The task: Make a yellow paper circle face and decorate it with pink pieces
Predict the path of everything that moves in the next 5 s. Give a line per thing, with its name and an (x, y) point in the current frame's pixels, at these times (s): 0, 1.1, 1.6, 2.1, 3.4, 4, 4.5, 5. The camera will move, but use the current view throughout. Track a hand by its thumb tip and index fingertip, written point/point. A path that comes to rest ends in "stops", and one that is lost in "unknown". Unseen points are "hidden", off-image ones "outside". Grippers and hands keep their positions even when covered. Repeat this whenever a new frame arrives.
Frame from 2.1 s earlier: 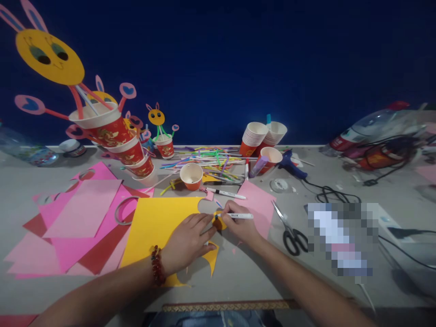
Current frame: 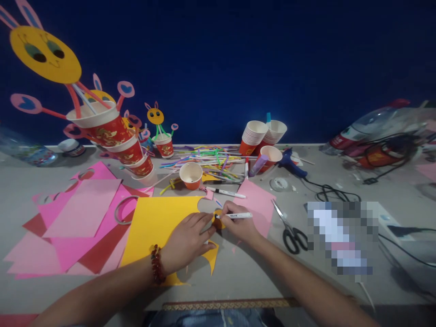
white marker pen with blue tip: (236, 215) (237, 215) (237, 215) (238, 215) (248, 209) (246, 215) stops
right hand: (224, 216)/(225, 219) (224, 217)/(226, 219) (224, 214)/(226, 218) (224, 216)/(227, 219) (232, 210)/(235, 213) (232, 214)/(234, 218) stops

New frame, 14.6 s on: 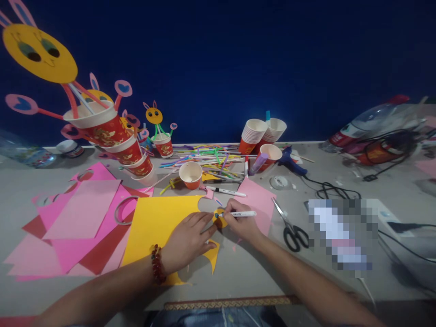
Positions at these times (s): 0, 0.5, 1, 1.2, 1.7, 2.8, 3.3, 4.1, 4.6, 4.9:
white marker pen with blue tip: (239, 214) (238, 215) (238, 215) (239, 215) (239, 214) (250, 207) (239, 213) (238, 212) (237, 212) (242, 211)
right hand: (226, 214)/(229, 217) (226, 215)/(229, 218) (225, 215)/(229, 218) (226, 214)/(229, 218) (226, 213)/(229, 217) (235, 206)/(237, 209) (226, 212)/(229, 216) (226, 212)/(229, 215) (226, 212)/(228, 216) (229, 210)/(232, 214)

